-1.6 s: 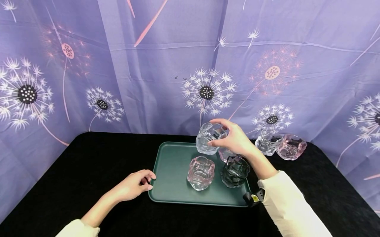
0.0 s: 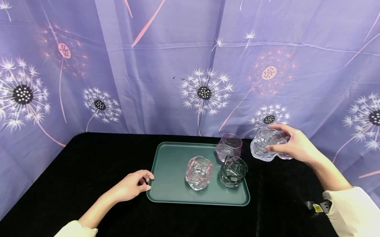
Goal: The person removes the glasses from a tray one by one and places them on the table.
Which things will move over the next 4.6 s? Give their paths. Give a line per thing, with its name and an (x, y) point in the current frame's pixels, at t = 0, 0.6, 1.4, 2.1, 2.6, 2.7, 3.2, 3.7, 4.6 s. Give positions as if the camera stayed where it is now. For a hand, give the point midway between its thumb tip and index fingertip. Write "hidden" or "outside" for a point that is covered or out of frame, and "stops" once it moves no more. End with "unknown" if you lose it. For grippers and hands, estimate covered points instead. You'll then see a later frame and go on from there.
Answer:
clear textured glass: (267, 144) (273, 158) stops
right hand: (269, 137) (274, 150) (278, 151) (278, 149) (279, 149) (279, 148) (278, 145) (263, 144) (232, 151)

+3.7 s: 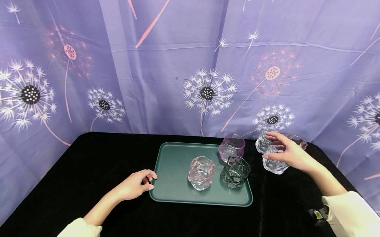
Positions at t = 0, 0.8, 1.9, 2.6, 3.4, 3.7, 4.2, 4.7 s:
right hand: (266, 144) (235, 152) (211, 167) (204, 169) stops

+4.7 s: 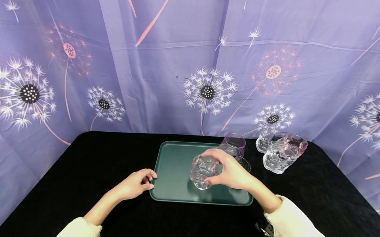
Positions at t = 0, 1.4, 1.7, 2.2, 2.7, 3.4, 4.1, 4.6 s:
pink textured glass: (205, 171) (252, 150) (268, 150) (294, 150) (311, 153) (318, 159) (307, 166) (307, 166)
right hand: (205, 169) (254, 146) (272, 144) (296, 144) (314, 145) (323, 152) (310, 160) (310, 159)

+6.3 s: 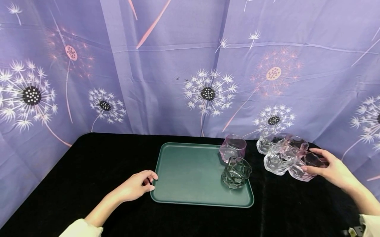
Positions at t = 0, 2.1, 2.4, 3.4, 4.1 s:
right hand: (310, 157) (252, 146) (243, 146) (234, 142) (234, 142)

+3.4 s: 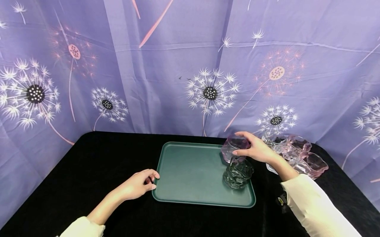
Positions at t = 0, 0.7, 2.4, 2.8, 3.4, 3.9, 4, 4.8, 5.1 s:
purple faceted glass: (235, 149) (235, 148) (248, 144) (259, 147) (273, 156) (283, 168) (285, 170) (295, 180) (296, 180)
right hand: (236, 142) (236, 142) (251, 138) (261, 139) (277, 149) (289, 161) (290, 163) (299, 172) (300, 173)

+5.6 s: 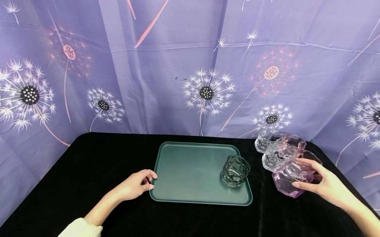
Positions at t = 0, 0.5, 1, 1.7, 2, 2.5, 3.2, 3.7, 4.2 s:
right hand: (298, 172) (298, 171) (295, 166) (271, 163) (254, 166) (241, 169) (238, 168) (238, 167) (241, 167)

